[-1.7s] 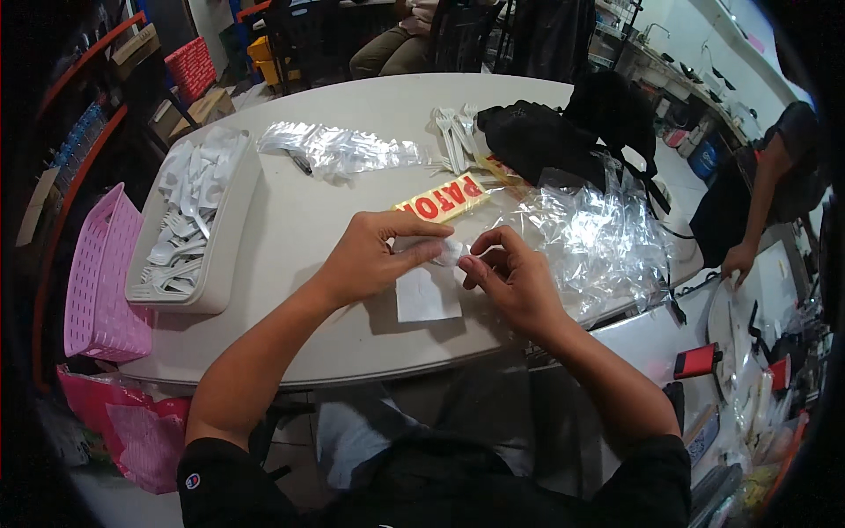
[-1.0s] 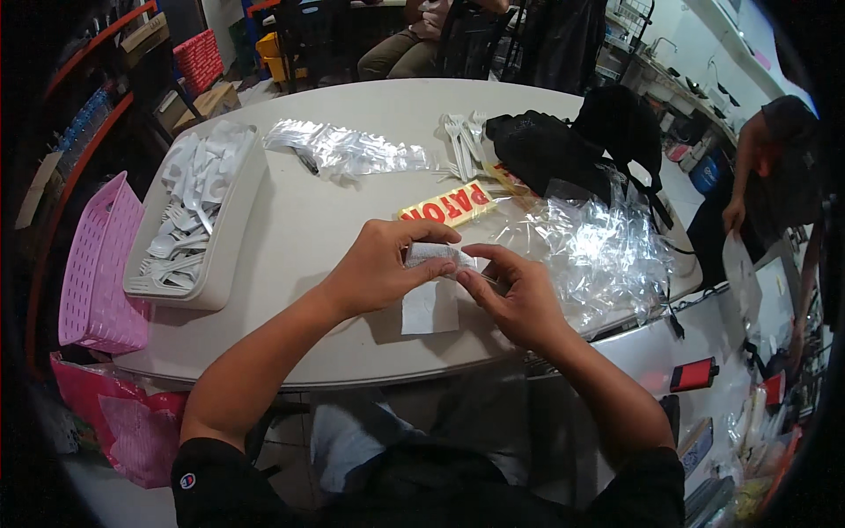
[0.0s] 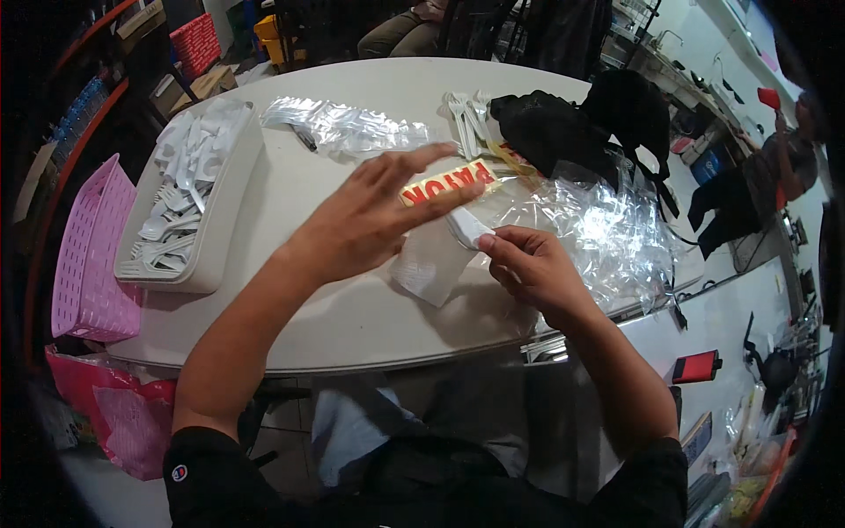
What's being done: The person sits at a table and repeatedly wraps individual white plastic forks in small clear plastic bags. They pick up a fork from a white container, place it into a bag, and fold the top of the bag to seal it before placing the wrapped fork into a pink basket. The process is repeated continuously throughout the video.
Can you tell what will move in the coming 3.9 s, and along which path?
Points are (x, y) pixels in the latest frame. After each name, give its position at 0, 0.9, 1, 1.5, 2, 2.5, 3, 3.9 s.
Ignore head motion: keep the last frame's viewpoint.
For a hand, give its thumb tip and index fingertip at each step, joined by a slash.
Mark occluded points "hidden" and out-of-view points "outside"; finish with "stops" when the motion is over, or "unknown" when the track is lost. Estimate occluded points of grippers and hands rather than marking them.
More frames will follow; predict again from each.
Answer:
white paper napkin: (440, 253) (463, 239) (463, 241) (456, 229) (451, 248) (450, 259) (451, 250) (446, 242)
left hand: (401, 224)/(473, 191) (447, 244)/(436, 224) (445, 237)/(433, 220) (442, 219)/(435, 196) (433, 230)/(438, 216) (431, 241)/(446, 239) (451, 268)/(458, 240) (455, 260)/(455, 246)
right hand: (482, 237)/(474, 252) (476, 262)/(470, 269) (474, 265)/(469, 273) (467, 262)/(464, 273) (473, 272)/(474, 271) (471, 275)/(471, 271) (476, 266)/(480, 258) (473, 267)/(480, 242)

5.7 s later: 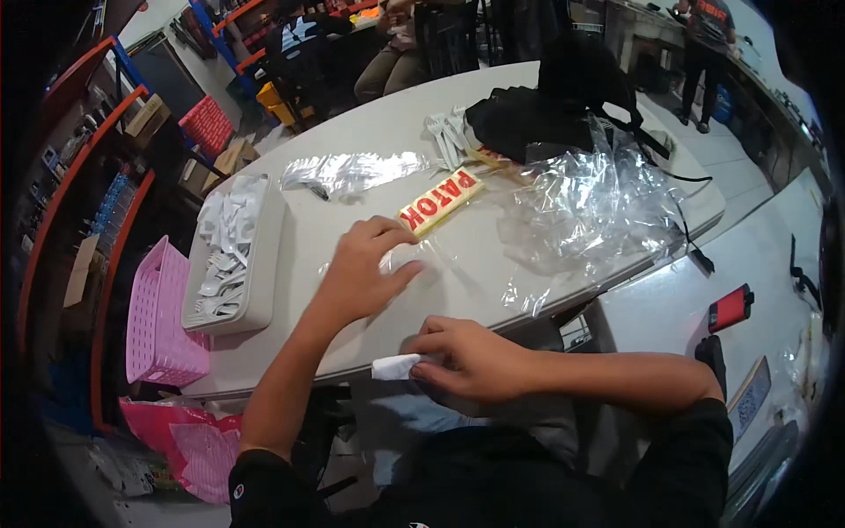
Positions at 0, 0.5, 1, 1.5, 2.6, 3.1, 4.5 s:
white plastic fork: hidden hidden (556, 246) hidden (538, 260) (528, 267) (514, 262)
white paper napkin: (397, 367) (486, 209) (512, 221) (512, 231) (491, 238) (488, 253) (479, 220)
small clear plastic bag: (389, 264) (387, 263) (393, 264) (391, 260) (385, 257) (382, 256) (402, 228)
left hand: (412, 273)/(410, 239) (456, 259)/(452, 230) (486, 269)/(473, 231) (470, 269)/(463, 234) (463, 267)/(456, 226) (461, 268)/(457, 228) (438, 223)/(431, 237)
right hand: (418, 372)/(412, 363) (498, 227)/(497, 217) (526, 229)/(529, 228) (527, 241)/(528, 240) (504, 249)/(503, 236) (500, 260)/(498, 247) (484, 232)/(482, 216)

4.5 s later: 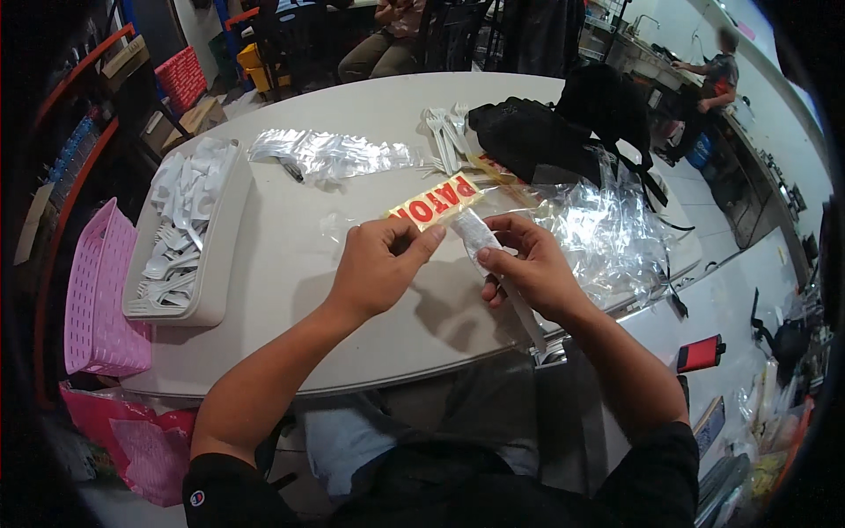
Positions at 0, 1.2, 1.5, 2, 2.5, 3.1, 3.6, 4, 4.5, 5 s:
white plastic fork: (508, 288) (497, 301) (497, 299) (497, 303) (495, 309) (491, 308) (493, 306) (494, 308) (486, 312) (490, 304)
white paper napkin: (477, 236) (467, 252) (467, 250) (470, 255) (469, 259) (467, 258) (474, 255) (475, 253) (465, 272) (471, 258)
small clear plastic bag: (389, 232) (388, 245) (387, 244) (384, 251) (391, 252) (394, 257) (400, 252) (401, 255) (402, 254) (407, 261)
left hand: (432, 233)/(420, 246) (436, 238)/(433, 225) (432, 237)/(432, 225) (442, 244)/(437, 231) (439, 247)/(440, 239) (440, 251)/(442, 239) (430, 236)/(426, 222) (430, 241)/(431, 221) (430, 244)/(431, 224) (434, 252)/(438, 236)
right hand: (483, 252)/(478, 232) (475, 264)/(461, 253) (479, 264)/(461, 247) (474, 266)/(461, 253) (471, 269)/(459, 256) (471, 273)/(457, 250) (477, 268)/(463, 251) (477, 269)/(467, 239) (468, 288)/(461, 241) (472, 279)/(466, 244)

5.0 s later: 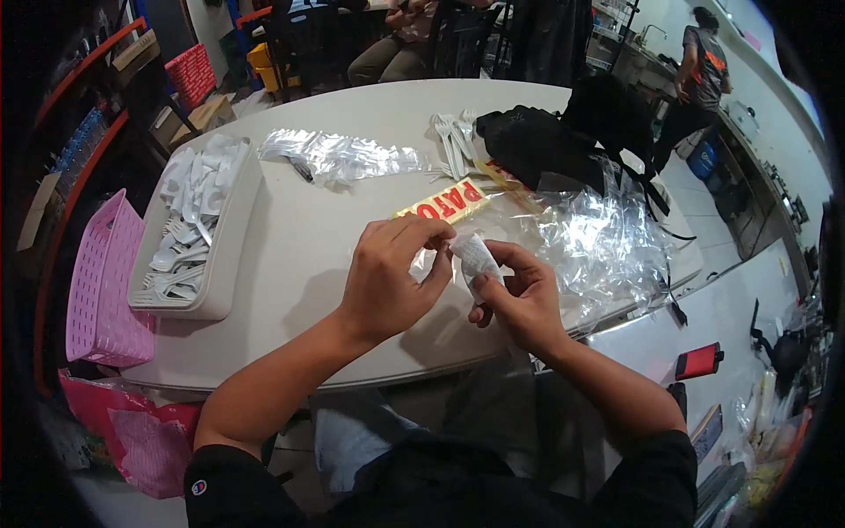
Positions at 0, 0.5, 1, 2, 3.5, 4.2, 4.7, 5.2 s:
small clear plastic bag: (415, 261) (410, 263) (411, 259) (419, 263) (417, 249) (418, 240) (417, 241) (420, 224)
left hand: (440, 254)/(446, 238) (445, 252)/(443, 245) (453, 259)/(450, 248) (449, 250)/(443, 219) (460, 261)/(466, 242) (448, 245)/(446, 233) (440, 240)/(445, 229) (411, 216)/(409, 207)
right hand: (477, 282)/(472, 248) (479, 279)/(473, 250) (476, 276)/(471, 246) (472, 279)/(470, 251) (478, 276)/(469, 256) (497, 270)/(477, 241) (496, 273)/(479, 252) (483, 274)/(471, 251)

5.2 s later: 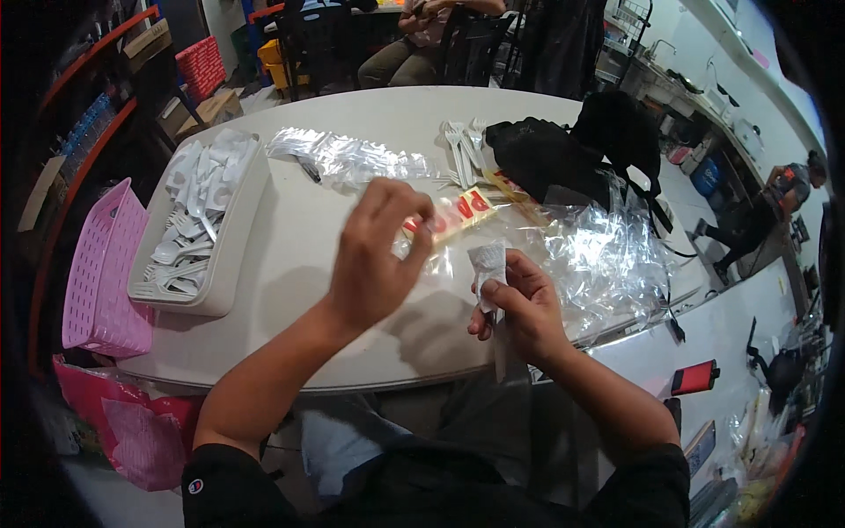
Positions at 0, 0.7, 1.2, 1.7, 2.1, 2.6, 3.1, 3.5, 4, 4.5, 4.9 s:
white plastic fork: (496, 314) (493, 320) (497, 315) (492, 314) (497, 311) (500, 321) (500, 313) (500, 307) (501, 301) (475, 278) (469, 247)
white paper napkin: (488, 269) (483, 277) (489, 271) (473, 279) (480, 272) (483, 277) (483, 265) (486, 261) (486, 259) (455, 239) (448, 206)
small clear plastic bag: (429, 231) (440, 244) (433, 254) (431, 264) (432, 261) (448, 267) (460, 251) (459, 253) (471, 247) (453, 239) (454, 218)
left hand: (420, 222)/(419, 214) (465, 260)/(456, 232) (448, 247)/(454, 232) (451, 259)/(457, 237) (450, 254)/(457, 244) (458, 266)/(463, 252) (458, 271)/(472, 257) (468, 265)/(465, 250) (473, 262)/(475, 252) (450, 242)/(451, 238) (459, 249)/(459, 244)
right hand: (488, 283)/(477, 260) (479, 294)/(471, 267) (481, 286)/(475, 261) (478, 292)/(467, 259) (480, 285)/(471, 258) (478, 285)/(470, 262) (483, 284)/(485, 236) (484, 279)/(482, 253) (486, 278)/(490, 265) (473, 281)/(480, 258) (478, 279)/(470, 273)

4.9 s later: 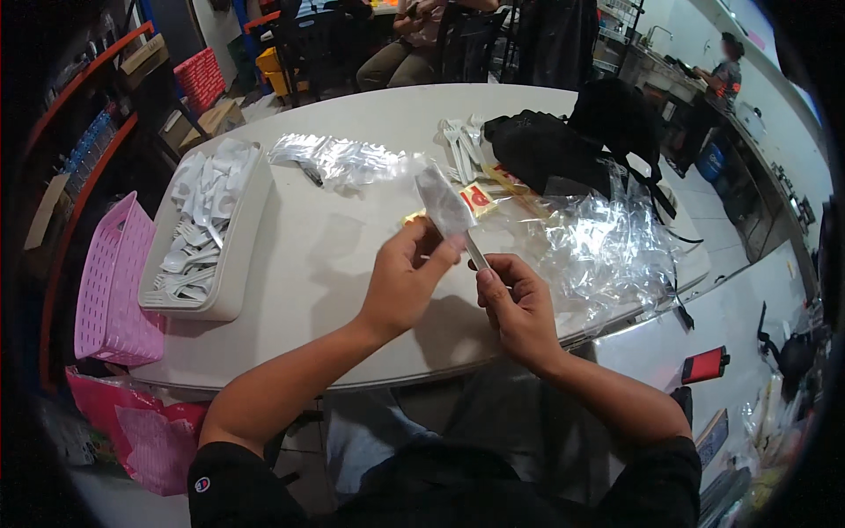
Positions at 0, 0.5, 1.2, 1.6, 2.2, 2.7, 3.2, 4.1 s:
white plastic fork: (469, 243) (452, 243) (453, 245) (453, 237) (88, 175) hidden hidden hidden
white paper napkin: (445, 203) (427, 207) (426, 215) (433, 206) (88, 150) hidden hidden hidden
small clear plastic bag: (452, 215) (444, 231) (446, 237) (447, 229) (87, 170) hidden hidden hidden
left hand: (458, 246)/(458, 241) (446, 229)/(444, 211) (454, 242)/(452, 227) (473, 243)/(475, 243) (92, 195)/(94, 194) (164, 243)/(153, 225) (184, 261)/(170, 253) (310, 207)/(297, 191)
right hand: (479, 274)/(472, 269) (486, 293)/(489, 256) (497, 287)/(491, 274) (494, 278)/(496, 263) (469, 301)/(471, 295) (464, 301)/(463, 295) (460, 304)/(457, 299) (451, 303)/(447, 280)

